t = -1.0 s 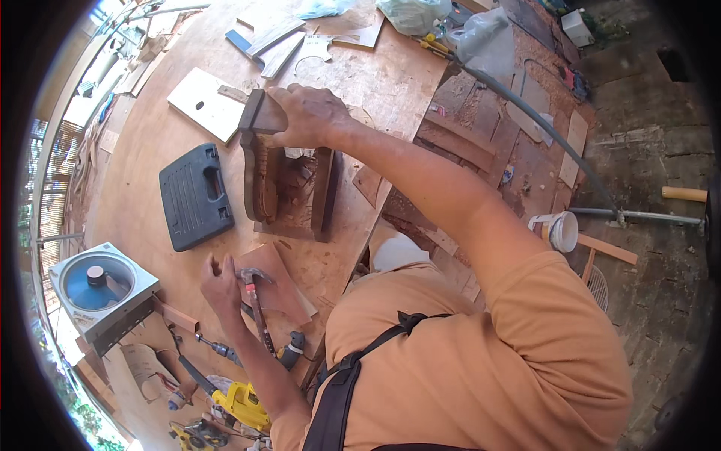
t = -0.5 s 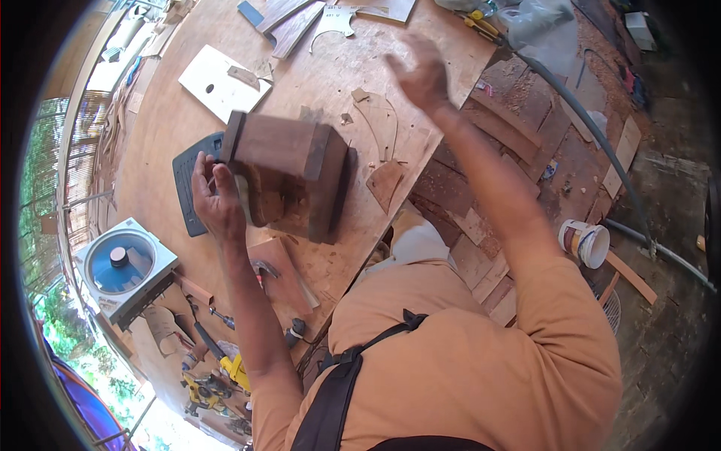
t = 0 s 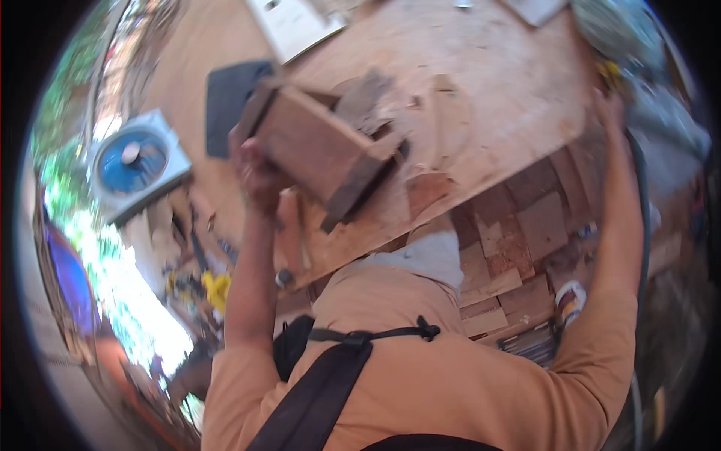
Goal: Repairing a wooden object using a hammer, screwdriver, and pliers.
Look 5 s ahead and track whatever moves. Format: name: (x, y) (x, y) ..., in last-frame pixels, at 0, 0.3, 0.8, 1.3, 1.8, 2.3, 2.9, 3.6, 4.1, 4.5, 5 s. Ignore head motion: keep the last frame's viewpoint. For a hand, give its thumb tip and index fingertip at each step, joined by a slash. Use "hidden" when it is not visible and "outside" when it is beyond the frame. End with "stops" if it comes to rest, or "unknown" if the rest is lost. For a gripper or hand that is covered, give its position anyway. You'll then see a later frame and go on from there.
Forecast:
dark brown wooden stool-like frame: (319, 150) (307, 158) (331, 145) (286, 184) (286, 184) (286, 184) (312, 168) (301, 174) stops
pliers with yellow and black handles: (609, 74) (609, 74) (577, 80) (319, 221) (186, 275) (228, 259) (254, 259) (246, 251) (280, 244) (294, 238) (300, 221)
left hand: (235, 156)/(246, 139) (239, 152)/(249, 125) (277, 121)/(279, 110) (239, 297)/(220, 209) (212, 266)/(217, 222) (262, 252)/(266, 240) (285, 268)/(289, 250) (275, 268)/(294, 256) (321, 281)/(300, 243) (313, 267)/(318, 246) (323, 254)/(327, 219)
right hand: (584, 79)/(599, 79) (588, 74)/(601, 71) (585, 107)/(579, 107) (320, 344)/(332, 286) (230, 279)/(238, 270) (266, 287)/(274, 272) (287, 157)/(332, 86) (265, 207)/(273, 149) (289, 199)/(302, 204) (292, 198)/(305, 169) (262, 149)/(287, 88)

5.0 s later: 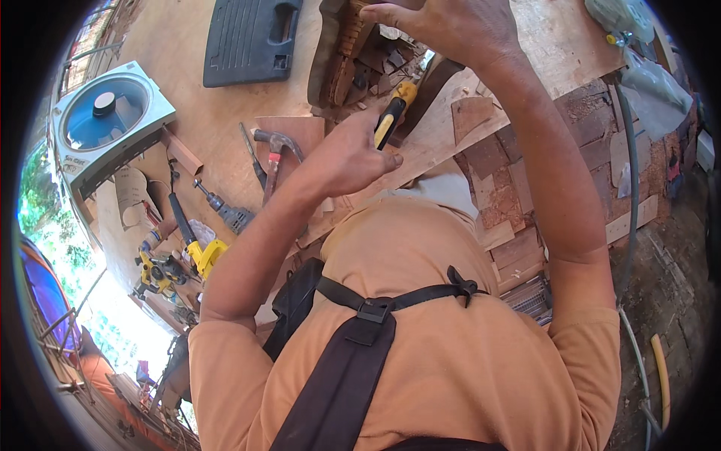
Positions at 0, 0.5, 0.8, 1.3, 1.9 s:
pliers with yellow and black handles: (402, 98) (404, 97) (406, 99) (419, 74) (417, 74)
left hand: (397, 159)/(394, 123) (400, 157)/(391, 112) (407, 165)/(388, 120) (404, 156)/(399, 140) (387, 171)/(380, 174)
right hand: (375, 6)/outside (383, 8)/outside (384, 12)/outside (401, 116)/(368, 96) (382, 135)/(350, 114)

